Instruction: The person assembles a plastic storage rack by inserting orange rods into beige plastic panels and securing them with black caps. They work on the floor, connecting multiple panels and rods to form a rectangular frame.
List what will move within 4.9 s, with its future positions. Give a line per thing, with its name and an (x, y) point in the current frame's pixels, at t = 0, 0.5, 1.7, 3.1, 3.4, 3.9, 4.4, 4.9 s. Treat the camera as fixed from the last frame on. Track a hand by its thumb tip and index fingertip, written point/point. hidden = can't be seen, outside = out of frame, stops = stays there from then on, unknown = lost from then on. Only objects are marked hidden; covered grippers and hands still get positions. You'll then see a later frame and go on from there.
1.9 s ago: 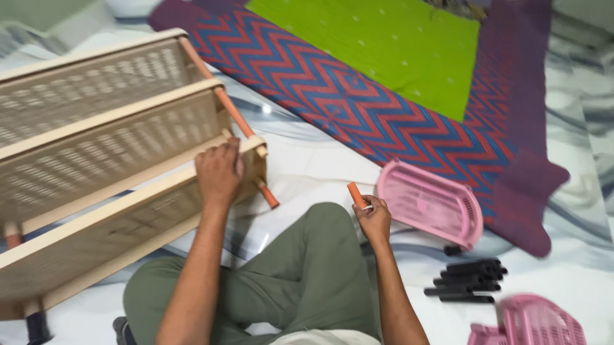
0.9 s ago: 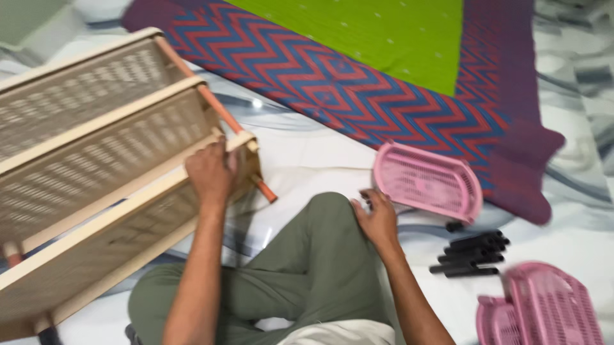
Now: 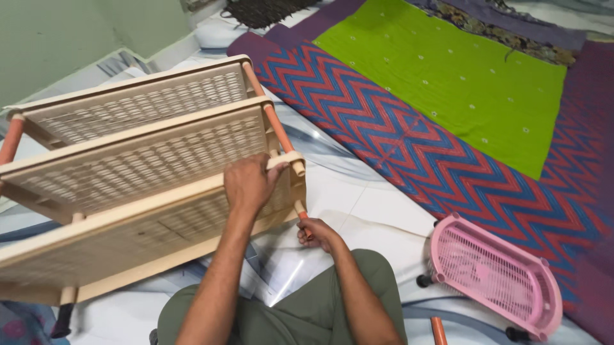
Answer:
beige plastic rack with orange rods: (139, 144) (132, 137) (139, 136) (252, 115) (251, 117) (256, 119) (231, 119) (220, 109)
beige perforated shelf panel: (149, 235) (142, 223) (147, 219) (219, 193) (217, 195) (218, 196) (201, 204) (196, 204)
short orange tube foot: (438, 332) (438, 332) (438, 332) (438, 332) (438, 332) (431, 314) (417, 280) (401, 241)
short orange tube foot: (306, 225) (300, 214) (301, 214) (457, 331) (451, 325) (436, 314) (423, 290) (403, 249)
left hand: (288, 165)/(265, 166) (279, 142)/(255, 149) (285, 146)/(264, 151) (283, 177)/(276, 145) stops
right hand: (299, 223)/(299, 227) (297, 208)/(296, 216) (295, 213)/(303, 221) (452, 338)/(461, 334) (447, 330)/(455, 327) (423, 319)/(447, 305) (408, 283)/(418, 273) (392, 242)/(404, 237)

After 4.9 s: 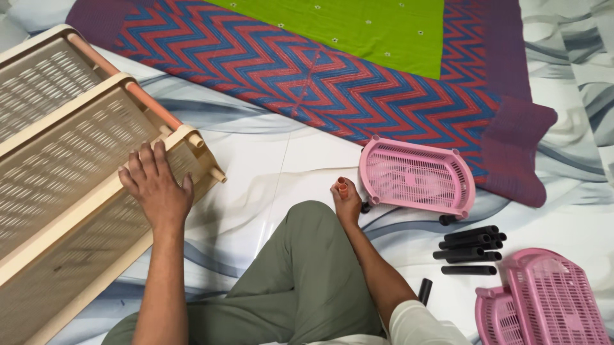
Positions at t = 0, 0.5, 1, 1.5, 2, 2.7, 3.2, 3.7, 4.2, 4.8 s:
beige plastic rack with orange rods: (53, 125) (71, 119) (71, 117) outside outside outside outside (1, 202) outside (6, 186)
beige perforated shelf panel: (86, 249) (99, 244) (100, 244) (28, 307) (31, 308) (89, 235) (138, 183) (145, 186) (132, 183) (167, 170)
short orange tube foot: (343, 191) (345, 205) (341, 197) stops
short orange tube foot: hidden hidden hidden outside outside (27, 332) (148, 253) (186, 261) (179, 262) (317, 175)
black foot cap: hidden hidden hidden outside outside outside outside outside (115, 344) (165, 305)
left hand: (189, 177)/(157, 143) (190, 177)/(156, 146) (190, 176)/(157, 145) (130, 236)/(76, 224) outside outside (60, 288)/(49, 272) (93, 272)/(113, 271) (75, 277)/(105, 275) (81, 282)/(84, 271)
right hand: (332, 188)/(341, 178) (340, 205)/(346, 196) (329, 202)/(341, 198) (350, 218)/(349, 215) (80, 312)/(43, 290) (85, 215)/(76, 188) (125, 241)/(135, 247) (150, 292)/(139, 311) (141, 316)/(145, 294) (309, 187)/(302, 181)

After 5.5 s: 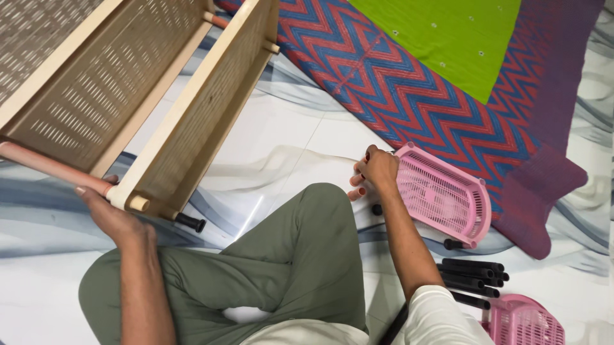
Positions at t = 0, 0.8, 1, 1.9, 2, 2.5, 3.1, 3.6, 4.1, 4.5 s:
beige plastic rack with orange rods: (86, 67) (40, 92) (24, 81) (43, 68) (51, 68) (97, 59) (58, 58) (31, 70) (20, 61) (46, 72)
beige perforated shelf panel: (206, 105) (179, 109) (166, 108) (196, 100) (195, 103) (204, 103) (205, 96) (173, 101) (167, 94) (172, 134)
black foot cap: (191, 222) (189, 230) (184, 236) (344, 127) (364, 127) (361, 146) (356, 158) stops
left hand: (76, 193)/(108, 180) (95, 193)/(114, 180) (87, 197)/(110, 185) (81, 186)/(116, 189) (77, 181)/(111, 184) (82, 175)/(103, 177) (115, 179)/(132, 183) (73, 170)/(93, 179) (49, 172)/(79, 174) (42, 171)/(75, 169)
right hand: (359, 164)/(367, 157) (186, 222)/(201, 226) (177, 228)/(176, 249) (339, 131)/(351, 114) (359, 129)/(370, 107) (359, 148)/(365, 141) (186, 199)/(183, 168) (122, 226)/(118, 199) (124, 220)/(107, 192) (146, 246)/(117, 221)

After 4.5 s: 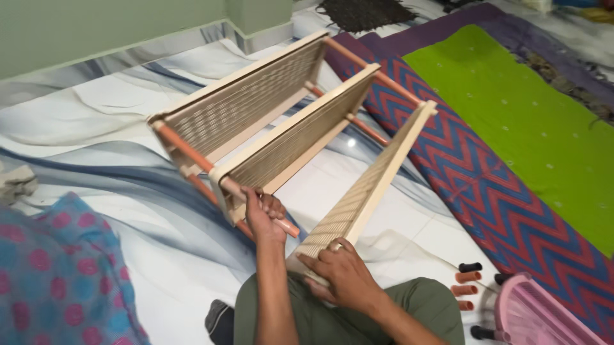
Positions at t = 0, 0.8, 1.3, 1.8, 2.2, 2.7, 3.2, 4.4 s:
beige perforated shelf panel: (365, 196) (370, 182) (388, 169) (375, 177) (366, 180) (366, 176) (366, 193) (351, 192)
left hand: (244, 188)/(262, 194) (261, 204)/(281, 209) (266, 219)/(254, 214) (267, 210)/(275, 223) (267, 208)/(273, 223) (249, 203)/(259, 217) (237, 216)/(252, 220) (231, 189)/(229, 183)
right hand: (308, 280)/(297, 250) (299, 281)/(312, 269) (326, 234)/(325, 231) (373, 251)/(345, 250) (325, 234)/(310, 236) (320, 239)/(317, 245) (327, 260)/(315, 261) (297, 265)/(296, 255)

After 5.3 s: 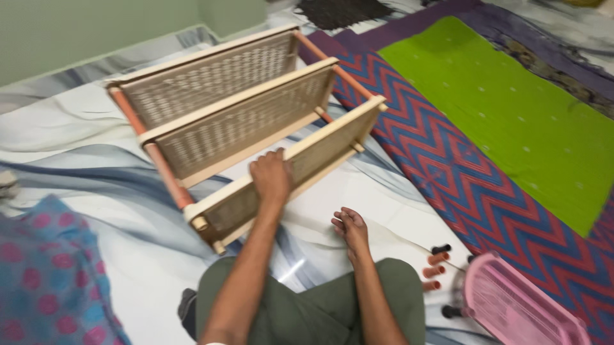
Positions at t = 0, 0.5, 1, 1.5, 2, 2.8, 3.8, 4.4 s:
beige plastic rack with orange rods: (235, 110) (235, 119) (261, 116) (309, 112) (292, 114) (295, 120) stops
beige perforated shelf panel: (293, 172) (228, 203) (222, 183) (226, 132) (209, 137) (206, 144) (201, 144) (201, 140)
left hand: (292, 161)/(282, 150) (185, 178)/(139, 186) (209, 150)/(168, 148) (281, 208)/(247, 180) (279, 212)/(241, 186) (272, 213)/(236, 189) (265, 215)/(230, 192) (254, 208)/(217, 188)
right hand: (344, 214)/(342, 210) (378, 190)/(364, 186) (340, 194)/(332, 185) (289, 206)/(289, 199) (284, 210)/(273, 192) (277, 198)/(268, 190) (279, 201)/(268, 183) (265, 238)/(267, 233)

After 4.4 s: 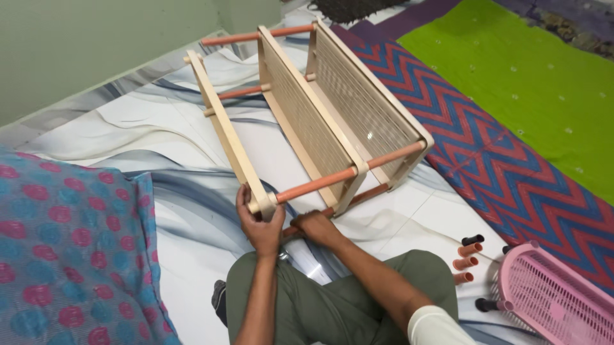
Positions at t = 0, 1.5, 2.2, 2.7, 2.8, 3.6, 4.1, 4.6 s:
beige plastic rack with orange rods: (321, 110) (325, 105) (322, 114) (324, 114) (318, 114) (331, 119) (339, 120) (343, 117)
beige perforated shelf panel: (228, 139) (227, 131) (227, 143) (222, 143) (219, 142) (234, 158) (242, 158) (211, 155)
left hand: (283, 204)/(245, 185) (272, 199)/(256, 191) (270, 232)/(261, 220) (269, 223)/(255, 222) (267, 222)/(255, 221) (242, 224)/(267, 211) (256, 212)/(277, 208) (247, 208)/(259, 202)
right hand: (293, 234)/(295, 228) (295, 226)/(286, 225) (283, 225)/(276, 225) (278, 224)/(272, 221) (273, 235)/(268, 223) (292, 253)/(291, 236) (298, 256)/(302, 240) (318, 247)/(324, 230)

